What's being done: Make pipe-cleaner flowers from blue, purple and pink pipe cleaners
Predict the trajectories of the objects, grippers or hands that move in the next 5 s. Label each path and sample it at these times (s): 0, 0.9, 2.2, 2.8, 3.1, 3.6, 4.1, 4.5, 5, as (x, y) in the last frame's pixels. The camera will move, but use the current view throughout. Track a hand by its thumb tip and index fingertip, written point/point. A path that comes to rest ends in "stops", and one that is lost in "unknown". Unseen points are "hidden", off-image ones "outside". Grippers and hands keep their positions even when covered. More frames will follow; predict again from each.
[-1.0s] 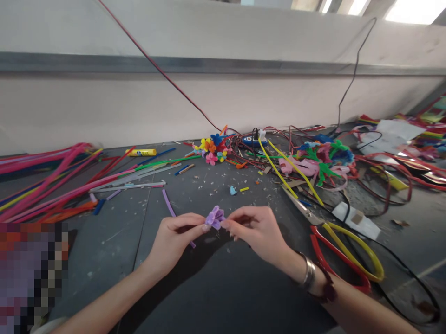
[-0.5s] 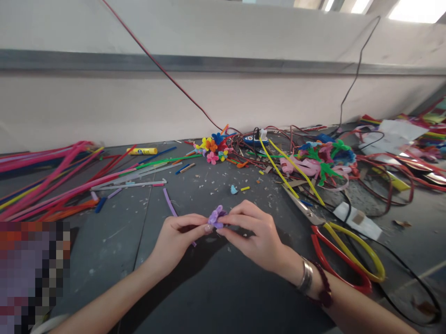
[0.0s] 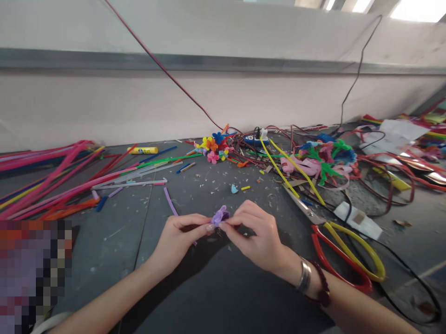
purple pipe-cleaner flower: (220, 217) (220, 217) (223, 221) (216, 231) (216, 241) (216, 252) (220, 254) (226, 229) (221, 228)
left hand: (214, 228)/(216, 228) (217, 232)/(217, 229) (219, 235)/(219, 233) (208, 238)/(211, 235) (211, 253)/(212, 249) (214, 263)/(210, 265) (218, 264)/(212, 267) (214, 244)/(217, 233) (215, 234)/(221, 229)
right hand: (224, 227)/(225, 231) (224, 230)/(221, 227) (225, 229)/(228, 236) (214, 243)/(213, 237) (212, 253)/(210, 257) (210, 263)/(208, 271) (210, 268)/(207, 273) (216, 243)/(215, 250) (213, 245)/(207, 247)

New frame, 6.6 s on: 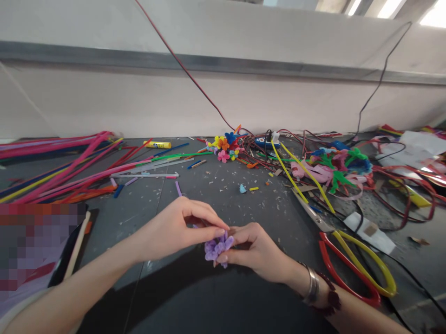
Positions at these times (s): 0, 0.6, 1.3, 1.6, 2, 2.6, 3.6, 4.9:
purple pipe-cleaner flower: (219, 247) (227, 230) (231, 226) (232, 228) (234, 218) (232, 217) (227, 213) (228, 214)
left hand: (222, 233)/(230, 234) (214, 228)/(223, 223) (232, 237)/(232, 248) (233, 240)/(232, 250) (230, 231)/(232, 246) (229, 228)/(227, 238) (227, 223)/(223, 233) (224, 225)/(221, 233)
right hand: (217, 264)/(213, 264) (224, 246)/(220, 248) (228, 235)/(229, 242) (228, 242)/(228, 242) (227, 232)/(229, 236) (229, 230)/(227, 216) (236, 216)/(233, 213) (236, 222)/(232, 215)

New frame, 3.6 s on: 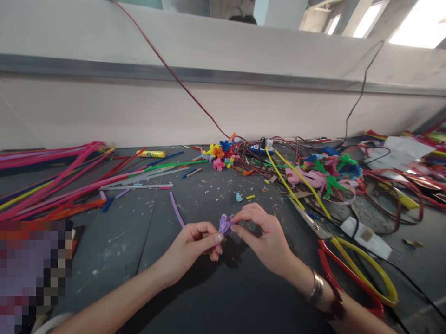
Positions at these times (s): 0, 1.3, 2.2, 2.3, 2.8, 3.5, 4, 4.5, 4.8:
purple pipe-cleaner flower: (224, 225) (225, 227) (225, 232) (225, 232) (229, 245) (233, 248) (232, 248) (225, 232) (227, 233)
left hand: (225, 236)/(220, 248) (222, 239)/(218, 248) (222, 244)/(220, 253) (222, 245)/(221, 252) (225, 256)/(220, 263) (227, 262)/(222, 271) (226, 255)/(226, 260) (221, 244)/(219, 250) (222, 245)/(221, 253)
right hand: (233, 228)/(231, 225) (234, 236)/(230, 228) (235, 236)/(229, 237) (236, 237)/(230, 237) (234, 238)/(231, 239) (235, 247)/(224, 235) (234, 242)/(232, 247) (236, 237)/(234, 234) (236, 231)/(235, 222)

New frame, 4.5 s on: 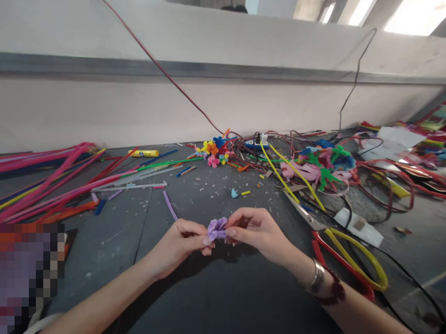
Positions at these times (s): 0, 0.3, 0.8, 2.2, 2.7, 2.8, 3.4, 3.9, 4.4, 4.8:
purple pipe-cleaner flower: (217, 229) (219, 230) (216, 227) (219, 224) (216, 236) (217, 240) (223, 227) (225, 232) (219, 235) (219, 233)
left hand: (213, 241)/(212, 247) (214, 242)/(214, 250) (214, 240)/(215, 245) (214, 233)/(215, 241) (210, 249)/(213, 253) (211, 252)/(212, 257) (217, 240)/(215, 244) (215, 230)/(212, 229) (213, 236)/(214, 233) (207, 236)/(212, 226)
right hand: (228, 234)/(226, 230) (228, 227)/(226, 218) (229, 235)/(223, 230) (216, 237)/(213, 233) (211, 249)/(208, 256) (211, 251)/(207, 258) (216, 238)/(213, 242) (223, 234)/(214, 238) (220, 236)/(215, 246) (221, 236)/(216, 245)

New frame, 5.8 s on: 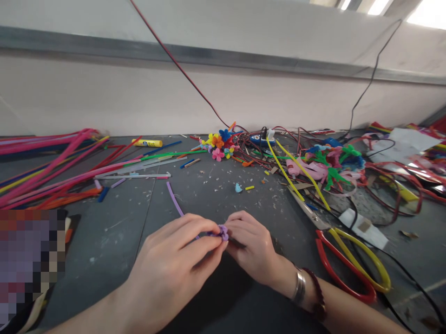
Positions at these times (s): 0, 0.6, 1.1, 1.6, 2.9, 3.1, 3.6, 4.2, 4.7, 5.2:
purple pipe-cleaner flower: (222, 232) (216, 241) (216, 236) (229, 222) (232, 252) (228, 241) (229, 239) (232, 247) (230, 223) (234, 206)
left hand: (219, 244)/(226, 247) (216, 232)/(221, 233) (212, 229)/(218, 232) (223, 229)/(228, 229) (233, 269)/(231, 271) (233, 258)/(232, 258) (227, 245)/(229, 248) (231, 261)/(229, 270) (228, 241)/(226, 248) (194, 225)/(200, 219)
right hand: (222, 237)/(218, 243) (214, 246)/(215, 255) (217, 243)/(217, 254) (228, 227)/(223, 231) (227, 279)/(221, 272) (225, 262)/(221, 276) (221, 249)/(214, 257) (227, 268)/(226, 262) (223, 241)/(227, 242) (229, 216)/(229, 220)

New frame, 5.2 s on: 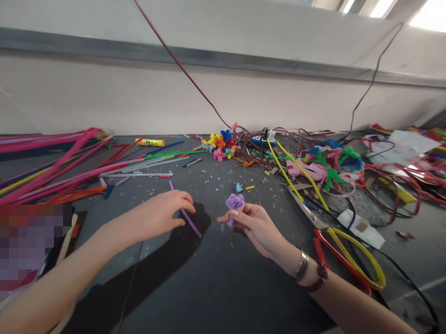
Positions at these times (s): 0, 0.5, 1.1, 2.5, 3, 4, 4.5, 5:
purple pipe cleaner: (184, 212) (212, 216) (197, 222) (206, 276) (207, 273) (202, 232) (202, 227) (205, 235)
left hand: (196, 222)/(202, 217) (215, 213)/(215, 221) (221, 214)/(221, 218) (229, 229)/(223, 244) (228, 226)/(226, 243) (229, 229)/(233, 247) (229, 223)/(226, 247) (222, 225)/(222, 237)
right hand: (230, 213)/(230, 217) (229, 211)/(229, 218) (227, 214)/(224, 218) (234, 224)/(227, 225) (230, 223)/(220, 223) (230, 222)/(230, 227) (231, 215)/(226, 221) (225, 223)/(223, 218)

